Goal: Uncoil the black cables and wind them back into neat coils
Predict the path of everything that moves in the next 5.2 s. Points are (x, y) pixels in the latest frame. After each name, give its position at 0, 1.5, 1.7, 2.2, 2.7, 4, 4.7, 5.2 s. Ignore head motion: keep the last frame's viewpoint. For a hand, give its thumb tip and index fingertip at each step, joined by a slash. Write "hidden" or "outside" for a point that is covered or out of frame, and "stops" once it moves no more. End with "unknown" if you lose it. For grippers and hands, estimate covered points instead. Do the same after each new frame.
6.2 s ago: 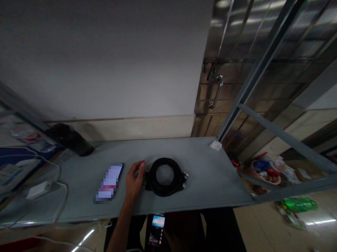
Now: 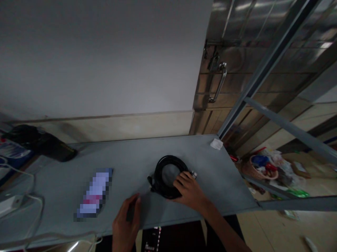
pile of coiled black cables: (171, 177) (188, 148) (187, 148) (187, 153) stops
black cable: hidden hidden hidden (190, 140) (186, 107) (148, 152) (153, 147) (168, 138)
left hand: (140, 202)/(138, 197) (158, 141)/(161, 142) (156, 141)/(160, 142) (156, 143)/(159, 143) (159, 143)/(164, 144) (152, 145)/(155, 143) (144, 142)/(146, 139) (139, 143)/(141, 140)
right hand: (166, 200)/(174, 187) (185, 159)/(190, 157) (186, 158)/(189, 156) (194, 143)/(196, 149) (191, 100)/(189, 114) (147, 157)/(150, 156) (151, 144)/(153, 147) (237, 99)/(220, 106)

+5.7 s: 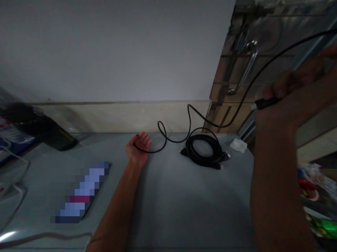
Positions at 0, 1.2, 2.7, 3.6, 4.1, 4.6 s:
black cable: (191, 115) (154, 144) (162, 165) stops
black cable: hidden hidden hidden (202, 143) (215, 134) (218, 149)
left hand: (138, 137)/(141, 132) (153, 137)/(152, 139) (152, 131)/(153, 134) (203, 162)/(203, 160) (213, 121)/(210, 126) (201, 145)/(195, 156)

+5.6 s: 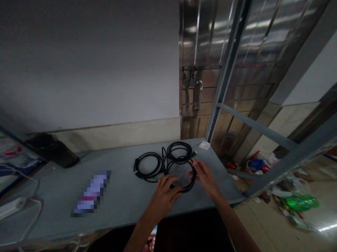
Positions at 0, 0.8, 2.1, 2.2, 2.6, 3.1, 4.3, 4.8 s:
black cable: (179, 175) (185, 175) (183, 180) (183, 179) (187, 181) (184, 181) (180, 187) (183, 183)
left hand: (180, 194)/(183, 189) (153, 178)/(140, 169) (186, 205)/(169, 168) (186, 206)/(169, 168) (175, 199)/(173, 176) (170, 195)/(166, 171) (172, 177)/(173, 179) (166, 176)/(173, 182)
right hand: (193, 162)/(191, 163) (203, 165)/(197, 165) unknown

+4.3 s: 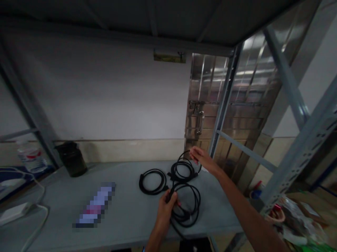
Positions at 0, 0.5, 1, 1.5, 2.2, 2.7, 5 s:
black cable: (185, 202) (187, 199) (176, 195) (175, 195) (181, 203) (174, 193) (152, 180)
left hand: (178, 192)/(177, 197) (173, 190)/(178, 199) (160, 188)/(166, 194) (168, 190)/(171, 189) (175, 200)/(172, 190) (76, 198)/(75, 192) unknown
right hand: (190, 150)/(192, 156) (199, 148)/(200, 154) (180, 196)/(178, 186) (178, 211)/(170, 193) (181, 214)/(174, 202) (258, 173)/(241, 170) (140, 205)/(146, 191)

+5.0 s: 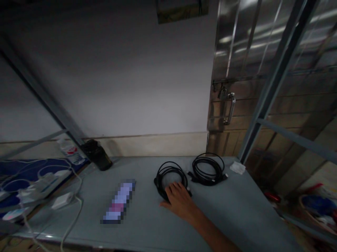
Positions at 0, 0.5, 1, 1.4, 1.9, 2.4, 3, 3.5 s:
black cable: (170, 182) (172, 193) (173, 194) (173, 194) (166, 191) stops
black cable: (171, 178) (172, 190) (173, 192) (172, 192) (166, 189) stops
black cable: hidden hidden hidden hidden hidden hidden (208, 172) (209, 148)
right hand: (160, 205)/(166, 190) (170, 197)/(171, 199) (183, 179)/(184, 180) (181, 181)/(183, 181) (181, 183)/(182, 183) (187, 180)/(187, 178) (205, 178)/(207, 177) (207, 150)/(207, 153)

